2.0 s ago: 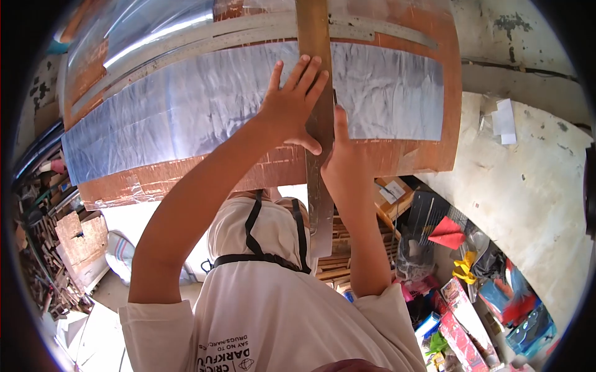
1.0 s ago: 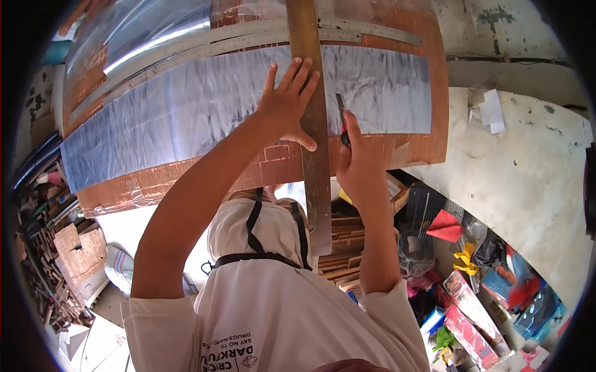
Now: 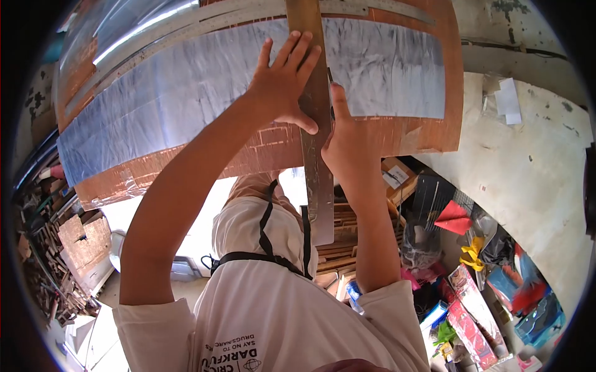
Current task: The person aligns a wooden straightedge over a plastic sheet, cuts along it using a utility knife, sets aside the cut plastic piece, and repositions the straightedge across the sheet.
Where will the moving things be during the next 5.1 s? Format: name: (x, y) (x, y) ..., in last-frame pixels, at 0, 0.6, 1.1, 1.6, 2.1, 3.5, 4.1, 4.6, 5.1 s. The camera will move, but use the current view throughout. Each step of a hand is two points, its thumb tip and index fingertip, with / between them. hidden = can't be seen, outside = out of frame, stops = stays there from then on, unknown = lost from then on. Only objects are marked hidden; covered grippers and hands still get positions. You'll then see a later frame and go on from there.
red utility knife: (332, 93) (349, 150) (336, 93) (330, 84) (335, 149) (334, 92) (339, 152) (352, 104) (335, 96)
right hand: (330, 137)/(337, 90) (356, 182)/(356, 137) (338, 121)/(342, 77) (334, 123)/(335, 81) (340, 184)/(342, 146) (338, 130)/(339, 84) (347, 179)/(345, 139) (342, 122)/(353, 117) (325, 113)/(341, 98)

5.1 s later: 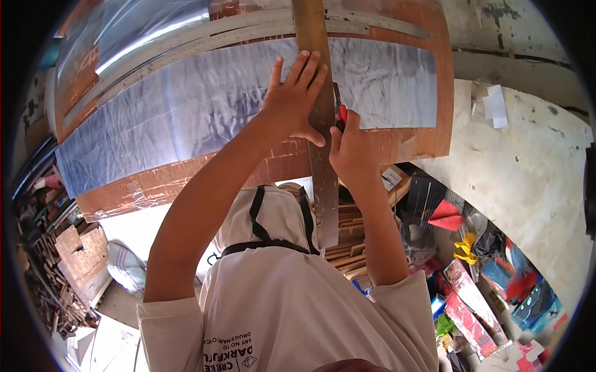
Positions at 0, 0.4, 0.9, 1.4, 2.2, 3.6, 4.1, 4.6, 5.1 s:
red utility knife: (341, 113) (339, 111) (340, 133) (349, 165) (341, 112) (343, 112) (340, 111) (342, 157) (347, 119)
right hand: (333, 129)/(346, 114) (332, 131)/(344, 125) (339, 151)/(350, 135) (347, 183)/(358, 165) (336, 134)/(347, 126) (340, 132)/(351, 125) (333, 139)/(346, 127) (342, 175)/(352, 162) (344, 140)/(354, 132)

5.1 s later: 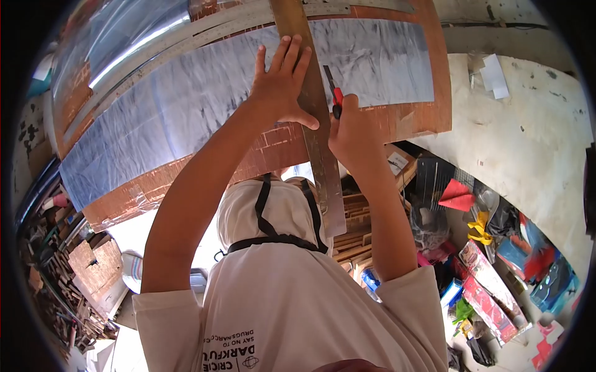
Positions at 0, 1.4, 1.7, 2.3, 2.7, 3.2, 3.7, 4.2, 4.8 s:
long brown wooden straightedge: hidden (313, 92) (301, 83) (299, 82) (313, 87) (282, 71) (191, 86) (184, 79) (185, 73)
red utility knife: (336, 97) (339, 145) (365, 173) (350, 188) (363, 214) (385, 206) (255, 61) (253, 17) (254, 12)
right hand: (336, 119)/(345, 109) (338, 166)/(350, 147) (351, 186)/(361, 182) (344, 202)/(346, 194) (357, 227)/(364, 215) (371, 212)/(377, 200) (251, 68)/(227, 54) (239, 29)/(227, 7) (261, 18)/(246, 3)

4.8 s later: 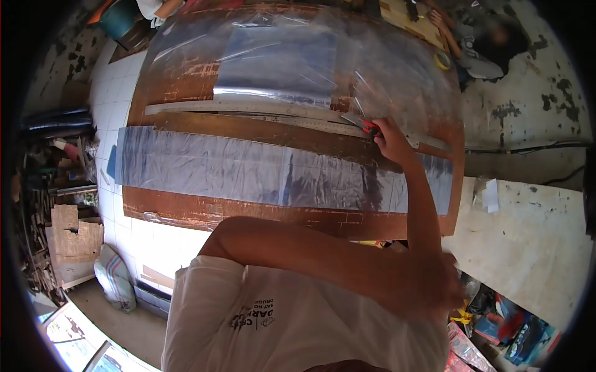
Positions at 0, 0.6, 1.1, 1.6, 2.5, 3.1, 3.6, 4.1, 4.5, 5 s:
red utility knife: (370, 127) (370, 130) (380, 138) stops
left hand: (430, 315)/(434, 306) outside (421, 295)/(428, 287) (379, 217)/(388, 191) (381, 215)/(388, 188) (376, 207)/(390, 189) (378, 202)/(388, 187) (377, 208)/(390, 187) (378, 209)/(392, 188) (373, 212)/(391, 189)
right hand: (377, 138)/(373, 122) (380, 137)/(371, 120) (417, 186)/(420, 176) (411, 222)/(406, 214) (415, 220)/(410, 213) (415, 217)/(413, 216) (399, 207)/(405, 200) (395, 206)/(403, 199) (395, 206)/(404, 198) (410, 186)/(411, 180)

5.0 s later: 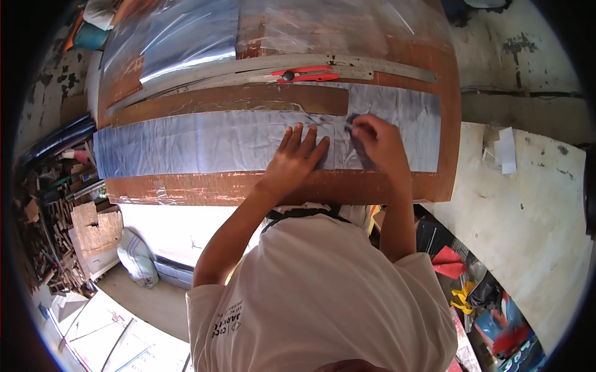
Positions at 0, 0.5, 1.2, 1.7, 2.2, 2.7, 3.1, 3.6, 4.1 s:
red utility knife: (302, 74) (302, 74) (302, 74) (302, 74) (298, 73) (297, 74) (323, 72) (354, 165) (355, 172)
left hand: (312, 170)/(325, 138) (318, 174)/(323, 143) (309, 170)/(317, 154) (316, 180)/(322, 169) (317, 179)/(320, 174) (314, 182)/(318, 173) stops
right hand: (354, 133)/(356, 123) (323, 114)/(323, 107) (323, 175)/(330, 175) (341, 155)/(343, 160) (312, 72)/(304, 59) (309, 75)/(307, 64) (333, 81)/(339, 71) (376, 172)/(359, 158) (380, 179)/(359, 166)

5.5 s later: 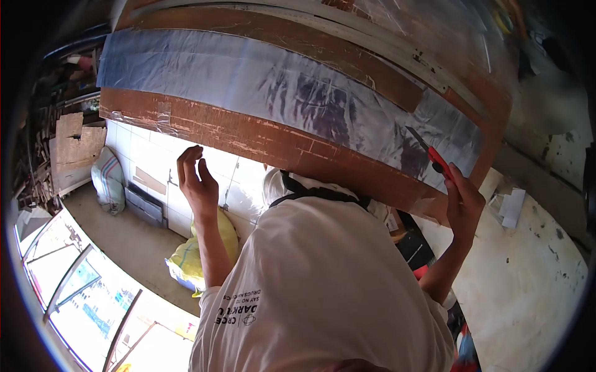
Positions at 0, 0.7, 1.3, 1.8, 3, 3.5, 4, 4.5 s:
red utility knife: (440, 164) (411, 156) (405, 147) (406, 38) (398, 34) stops
left hand: (198, 157)/(201, 149) (283, 128)/(276, 124) (253, 131)/(250, 123) (336, 140)/(338, 116) (367, 152)/(387, 124) (362, 149)/(386, 125) (363, 154)/(386, 127) (361, 156)/(388, 128)
right hand: (450, 180)/(452, 163) (426, 171)/(424, 153) (416, 162)/(415, 144) (412, 50)/(416, 40) (392, 147)/(407, 122) (468, 163)/(485, 160) (441, 170)/(460, 159) (442, 201)/(442, 194)

